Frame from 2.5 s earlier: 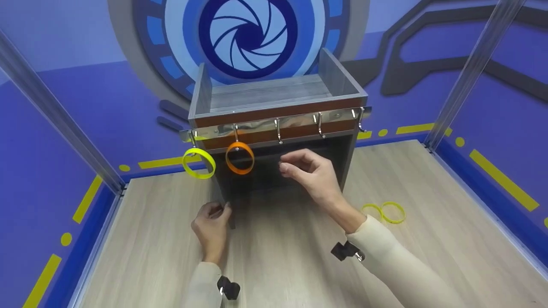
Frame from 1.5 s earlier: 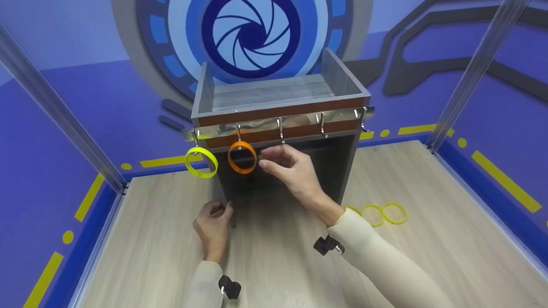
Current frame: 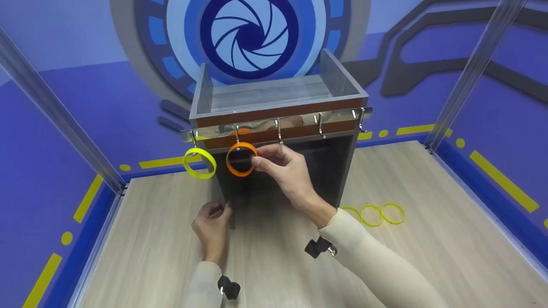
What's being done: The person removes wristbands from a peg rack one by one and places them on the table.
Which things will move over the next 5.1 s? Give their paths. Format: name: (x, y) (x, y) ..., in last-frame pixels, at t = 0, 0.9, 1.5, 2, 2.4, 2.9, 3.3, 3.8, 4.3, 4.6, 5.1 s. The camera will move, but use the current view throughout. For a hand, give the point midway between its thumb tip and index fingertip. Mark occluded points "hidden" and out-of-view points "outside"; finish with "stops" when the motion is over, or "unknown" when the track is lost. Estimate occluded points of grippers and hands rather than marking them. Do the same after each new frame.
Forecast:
orange wristband: (241, 159) (247, 164) (261, 172) (277, 178) (290, 180) (306, 183) (318, 190) (329, 202) (336, 216) (339, 225) (347, 237)
right hand: (258, 161) (264, 165) (277, 174) (292, 179) (304, 181) (320, 185) (333, 191) (342, 201) (349, 216) (352, 223) (360, 232)

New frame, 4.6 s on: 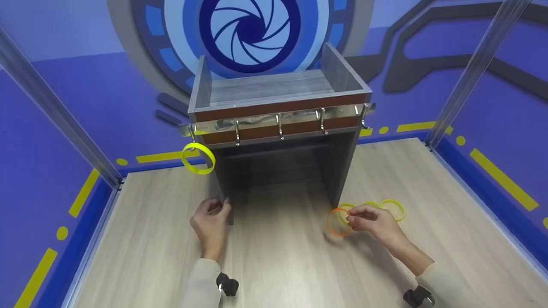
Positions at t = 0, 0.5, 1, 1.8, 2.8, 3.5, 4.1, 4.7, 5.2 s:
orange wristband: (339, 222) (347, 234) (352, 237) (359, 236) stops
right hand: (352, 220) (360, 229) (364, 235) (371, 235) (360, 217) (332, 204) (308, 190) (288, 174) (272, 164)

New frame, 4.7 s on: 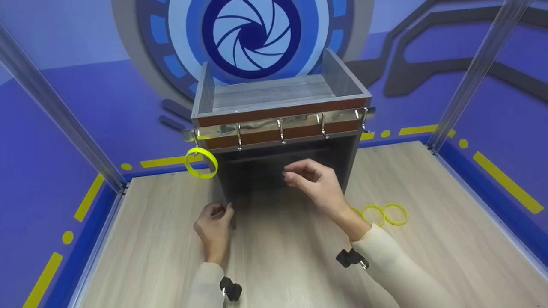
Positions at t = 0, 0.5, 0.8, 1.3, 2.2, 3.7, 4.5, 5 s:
yellow wristband: (201, 163) (201, 163) (201, 163) (201, 163) (201, 163) (203, 159) (250, 147) (283, 148)
right hand: (290, 178) (274, 168) (265, 164) (248, 162) (225, 163) (225, 164) (272, 157) (304, 158)

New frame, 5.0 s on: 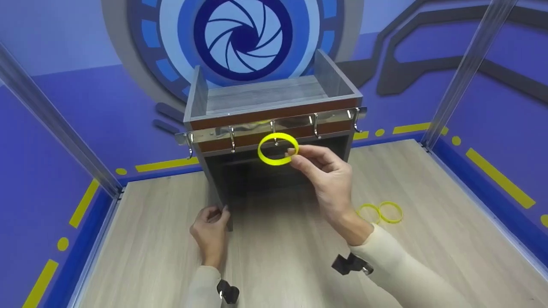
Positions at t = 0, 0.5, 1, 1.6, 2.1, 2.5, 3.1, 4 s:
yellow wristband: (277, 149) (302, 156) (324, 165) (351, 178) (369, 193) (377, 207) (381, 227) (382, 236)
right hand: (297, 159) (320, 164) (342, 172) (367, 184) (384, 197) (390, 208) (394, 223) (395, 239)

